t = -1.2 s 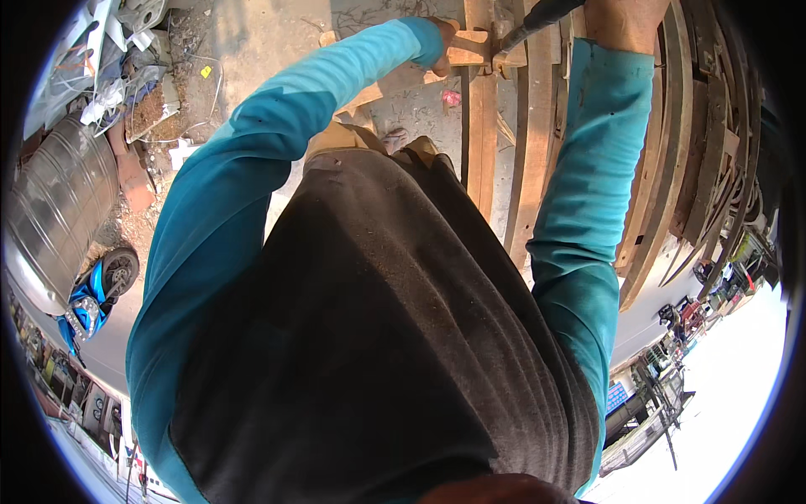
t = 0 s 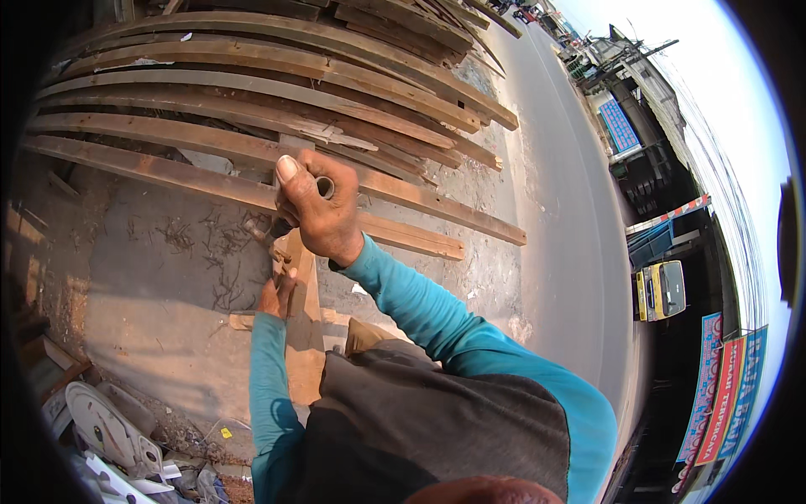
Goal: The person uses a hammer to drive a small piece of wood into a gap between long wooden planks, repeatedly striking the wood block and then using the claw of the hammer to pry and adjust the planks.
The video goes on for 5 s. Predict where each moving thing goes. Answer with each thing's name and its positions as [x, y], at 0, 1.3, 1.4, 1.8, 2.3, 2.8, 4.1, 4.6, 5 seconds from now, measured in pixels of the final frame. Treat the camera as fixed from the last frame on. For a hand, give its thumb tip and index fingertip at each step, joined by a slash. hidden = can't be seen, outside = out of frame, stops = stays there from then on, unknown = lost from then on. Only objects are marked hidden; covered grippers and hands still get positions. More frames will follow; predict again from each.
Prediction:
claw hammer with black handle: [292, 217] [87, 260] [80, 260] [73, 153] [63, 87] hidden hidden hidden hidden
small wooden block: [282, 258] [83, 291] [77, 286] [69, 155] [66, 87] hidden hidden hidden hidden
long wooden plank: [201, 181] [201, 181] [201, 181] [201, 181] [201, 181] hidden [46, 111] stops
left hand: [298, 269]/[291, 269] [74, 306]/[96, 310] [69, 301]/[91, 301] [58, 178]/[69, 171] unknown
right hand: [288, 155]/[297, 190] [77, 232]/[92, 251] [70, 230]/[85, 245] [58, 152]/[76, 155] [65, 82]/[72, 83] unknown

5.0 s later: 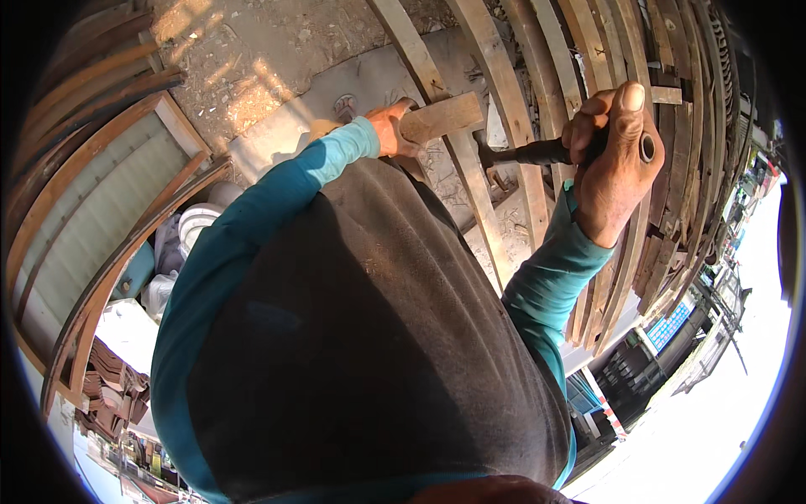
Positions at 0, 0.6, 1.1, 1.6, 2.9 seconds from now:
claw hammer with black handle: [548, 152] [442, 80] [491, 69] [451, 40] [495, 62]
small wooden block: [441, 118] [448, 127] [425, 125] [430, 141] [453, 133]
left hand: [415, 156]/[409, 104] [414, 152]/[416, 114] [403, 141]/[408, 124] [434, 138]/[427, 127] [424, 155]/[412, 130]
right hand: [638, 89]/[586, 108] [492, 7]/[488, 0] outside/[585, 23] outside [631, 1]/[592, 20]

